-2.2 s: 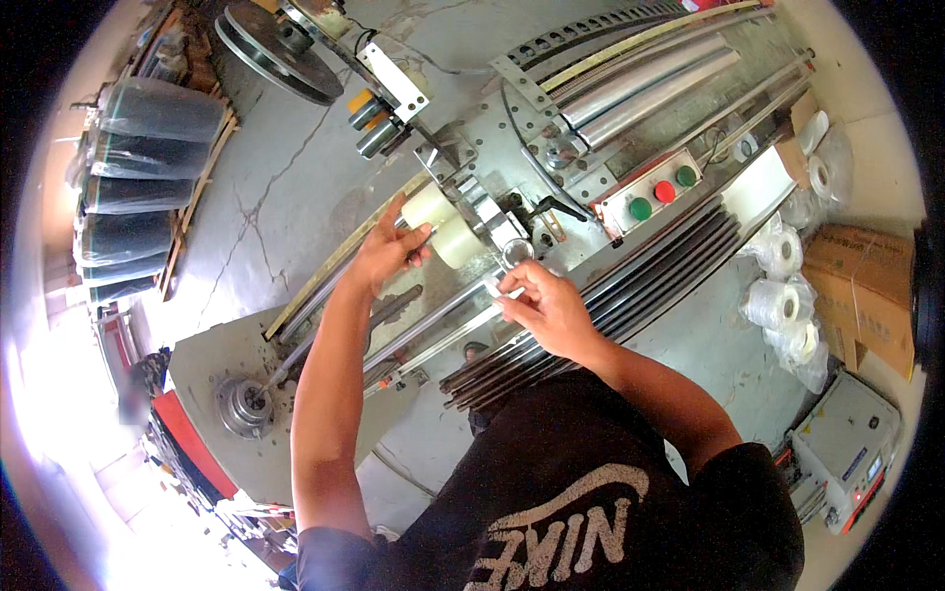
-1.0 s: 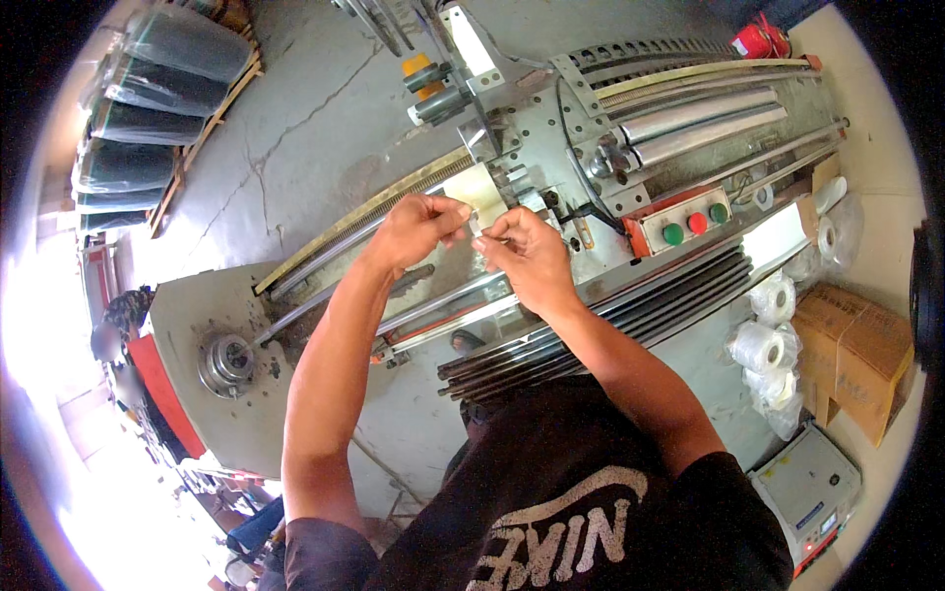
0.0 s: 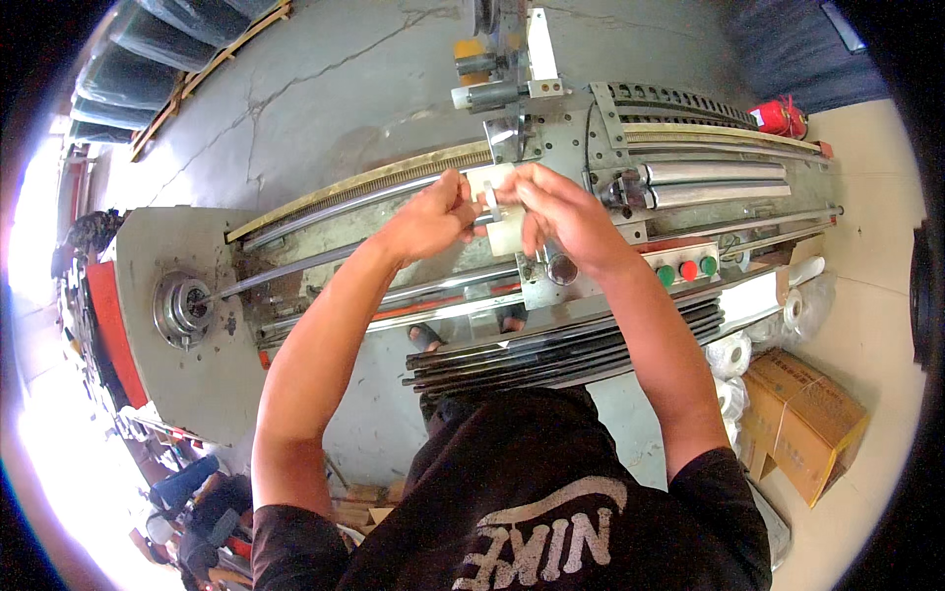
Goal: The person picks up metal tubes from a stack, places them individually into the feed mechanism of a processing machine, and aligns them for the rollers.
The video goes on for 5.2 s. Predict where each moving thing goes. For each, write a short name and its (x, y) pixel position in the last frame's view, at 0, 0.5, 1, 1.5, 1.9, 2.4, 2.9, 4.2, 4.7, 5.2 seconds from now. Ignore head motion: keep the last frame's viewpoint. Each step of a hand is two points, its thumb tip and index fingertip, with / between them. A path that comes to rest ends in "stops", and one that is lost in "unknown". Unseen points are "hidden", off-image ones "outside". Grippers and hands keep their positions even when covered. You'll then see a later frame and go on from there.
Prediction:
long grey metal tube: (343, 253) (344, 253) (338, 254) (335, 240) (332, 257) (346, 256) (331, 253) (571, 350) (561, 331) (566, 333)
left hand: (476, 204)/(466, 205) (475, 207)/(462, 204) (482, 212)/(473, 222) (467, 202)/(459, 197) (458, 211)/(454, 206) (457, 228)/(452, 220) (222, 294)/(221, 285) (449, 378)/(449, 367) (414, 352)/(400, 348) (408, 363)/(399, 354)
right hand: (523, 184)/(503, 196) (525, 196)/(507, 198) (482, 228)/(474, 229) (524, 372)/(509, 353) (560, 278)/(555, 266) (412, 273)/(409, 256) (407, 235)/(405, 246) (696, 306)/(684, 316) (684, 299)/(682, 306) (640, 326)/(637, 323)

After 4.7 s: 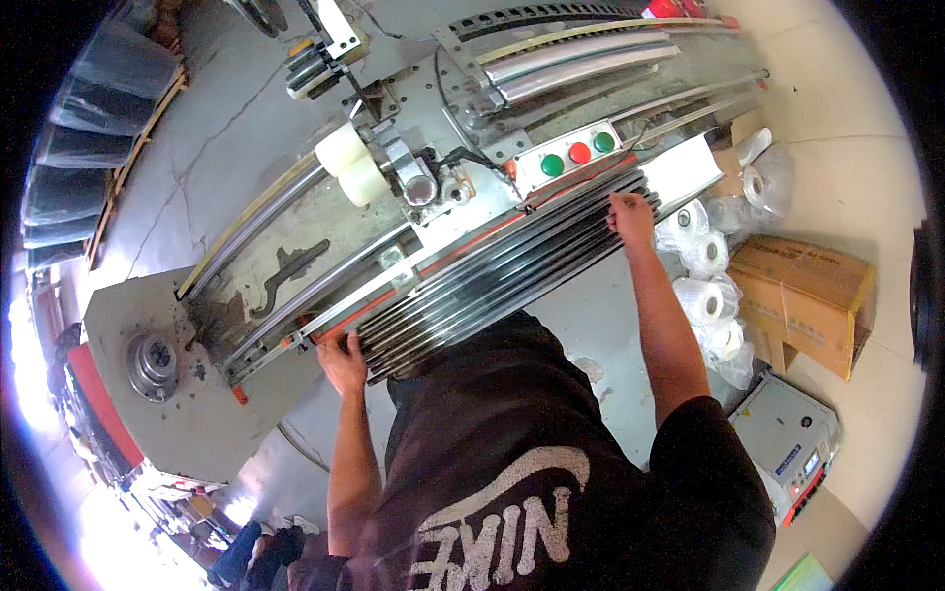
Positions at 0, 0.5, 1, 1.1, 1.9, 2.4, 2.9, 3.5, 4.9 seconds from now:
long grey metal tube: (480, 266) (486, 266) (496, 264) (498, 260) (539, 246) (536, 258) (525, 275) (502, 247) hidden
left hand: (351, 333)/(340, 334) (348, 344)/(338, 339) (333, 370)/(327, 365) (327, 374)/(325, 368) (279, 374)/(286, 376) (279, 379)/(277, 375) (280, 385)/(272, 378) (297, 376)/(296, 374) (349, 346)/(326, 347)
right hand: (607, 193)/(610, 201) (564, 234)/(562, 234) (566, 220)/(559, 224) (568, 221)/(562, 221) (565, 239)/(561, 222) (556, 269)/(550, 240) (560, 283)/(534, 267) (545, 233)/(536, 234) (503, 307)/(512, 314)

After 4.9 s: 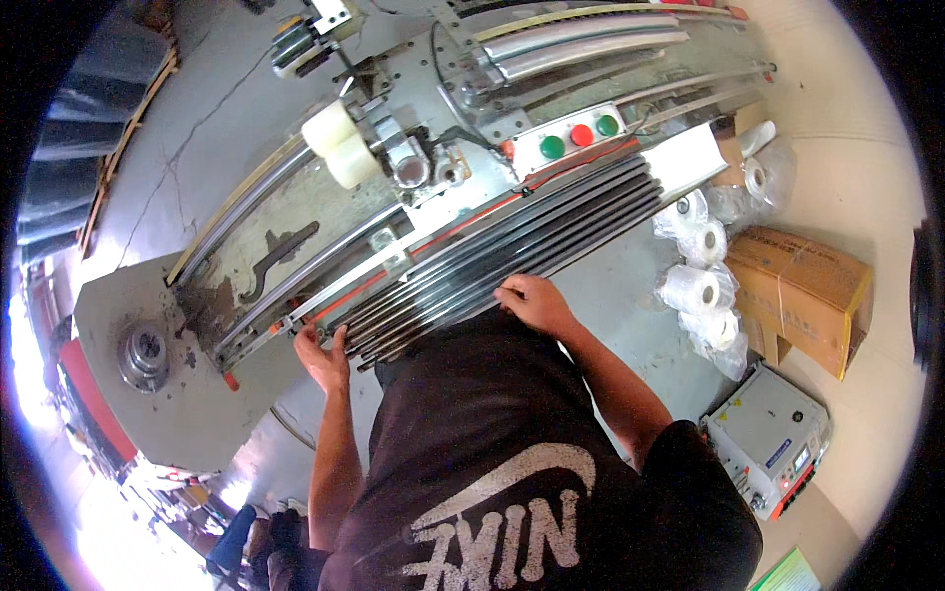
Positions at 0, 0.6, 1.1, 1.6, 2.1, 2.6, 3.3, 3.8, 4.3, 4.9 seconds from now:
long dark tube with bare metal end: hidden (498, 290) (506, 274) (462, 234) (428, 115) (436, 97) (437, 106) (458, 127) (453, 130) (454, 137)
left hand: (339, 329)/(315, 331) (333, 344)/(336, 353) (319, 363)/(323, 366) (274, 325)/(290, 327) (251, 238)/(267, 238) (270, 209)/(279, 210) (341, 117)/(340, 125) (331, 179)/(330, 168) (323, 247)/(318, 225) (335, 148)/(342, 144)
right hand: (496, 293)/(506, 299) (467, 309)/(466, 297) (448, 302)/(445, 298) (426, 254)/(411, 238) (402, 132)/(387, 123) (411, 120)/(396, 107) (413, 131)/(393, 121) (431, 158)/(412, 145) (434, 160)/(417, 150) (441, 168)/(422, 154)

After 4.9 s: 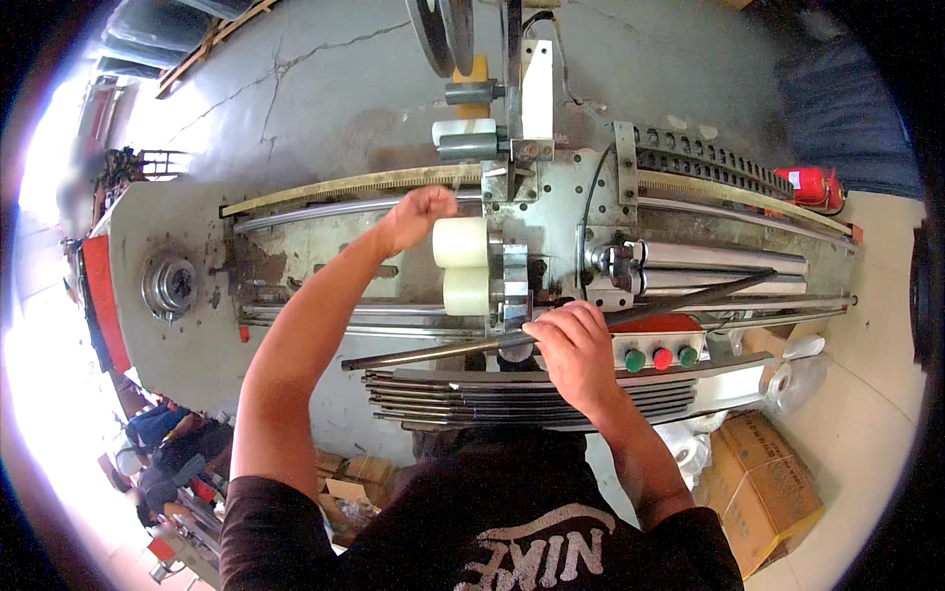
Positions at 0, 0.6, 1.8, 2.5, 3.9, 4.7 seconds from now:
long dark tube with bare metal end: (569, 325) (573, 337) (563, 312) (572, 315) (571, 311) (565, 299)
clear tape strip: (447, 207) (467, 196) hidden hidden (470, 204) (472, 198)
left hand: (452, 216)/(460, 211) (450, 315)/(449, 309) (472, 360)/(457, 313) (442, 28)/(423, 37) (460, 310)/(464, 306) (462, 322)/(463, 298)
right hand: (540, 342)/(533, 328) (547, 353)/(538, 341) (548, 324)/(538, 307) (543, 330)/(537, 312) (542, 326)/(536, 309) (547, 310)/(541, 293)

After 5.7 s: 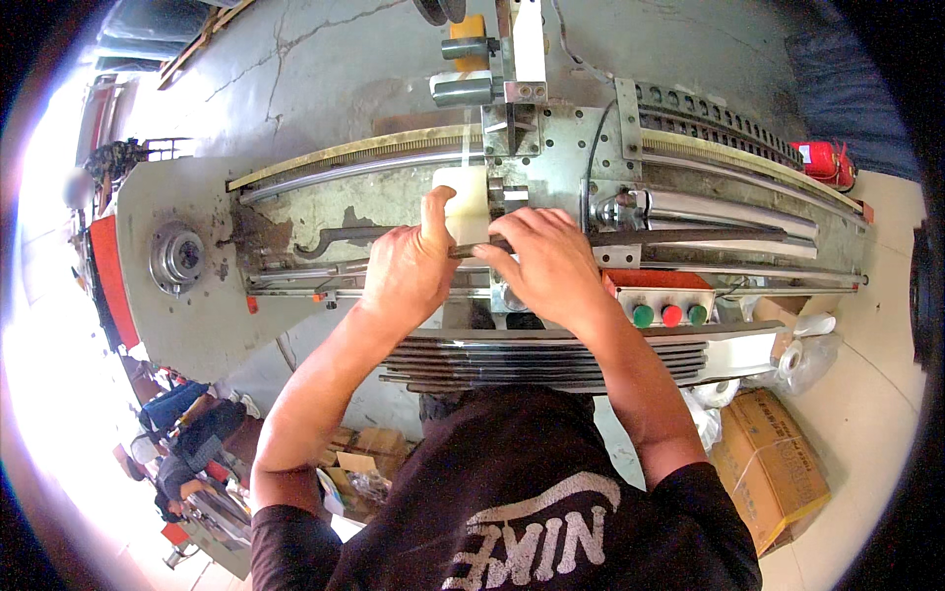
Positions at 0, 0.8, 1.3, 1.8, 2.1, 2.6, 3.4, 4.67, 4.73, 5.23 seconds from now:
long dark tube with bare metal end: (561, 242) (569, 217) (586, 211) (571, 200) (571, 201) (558, 204) (348, 210) (311, 215) stops
left hand: (446, 256)/(448, 195) (422, 232)/(407, 220) (481, 262)/(468, 196) (472, 248)/(464, 190) (475, 248)/(471, 191) (481, 249)/(466, 187) (287, 256)/(265, 217) (235, 257)/(218, 227) (234, 256)/(219, 225) (236, 250)/(226, 219)
right hand: (481, 255)/(503, 237) (537, 234)/(546, 197) (563, 230)/(570, 199) (682, 339)/(700, 307) (604, 357)/(606, 338) (520, 392)/(518, 374) (340, 375)/(336, 359) (391, 215)/(420, 171) (391, 217)/(418, 173) (379, 231)/(394, 189)

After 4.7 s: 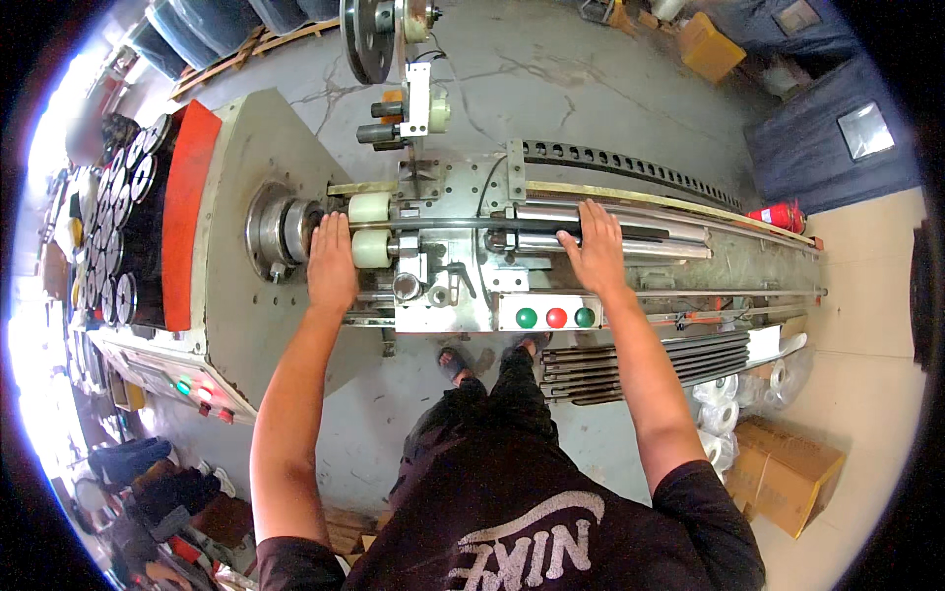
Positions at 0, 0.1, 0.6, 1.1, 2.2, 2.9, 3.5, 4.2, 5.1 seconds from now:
long dark tube with bare metal end: (487, 223) (491, 223) (485, 226) (478, 227) (455, 225) (441, 221) (439, 219) (440, 215) (412, 205)
left hand: (346, 259)/(345, 215) (343, 258)/(344, 214) (339, 256)/(342, 215) (333, 257)/(334, 217) (356, 250)/(362, 222) (333, 249)/(334, 221) (345, 245)/(350, 215) (336, 246)/(333, 220) (286, 252)/(284, 234)
right hand: (564, 235)/(586, 205) (563, 237)/(586, 206) (553, 246)/(575, 213) (549, 251)/(569, 218) (516, 251)/(534, 220) (442, 244)/(467, 215) (404, 246)/(431, 213) (401, 245)/(425, 211) unknown

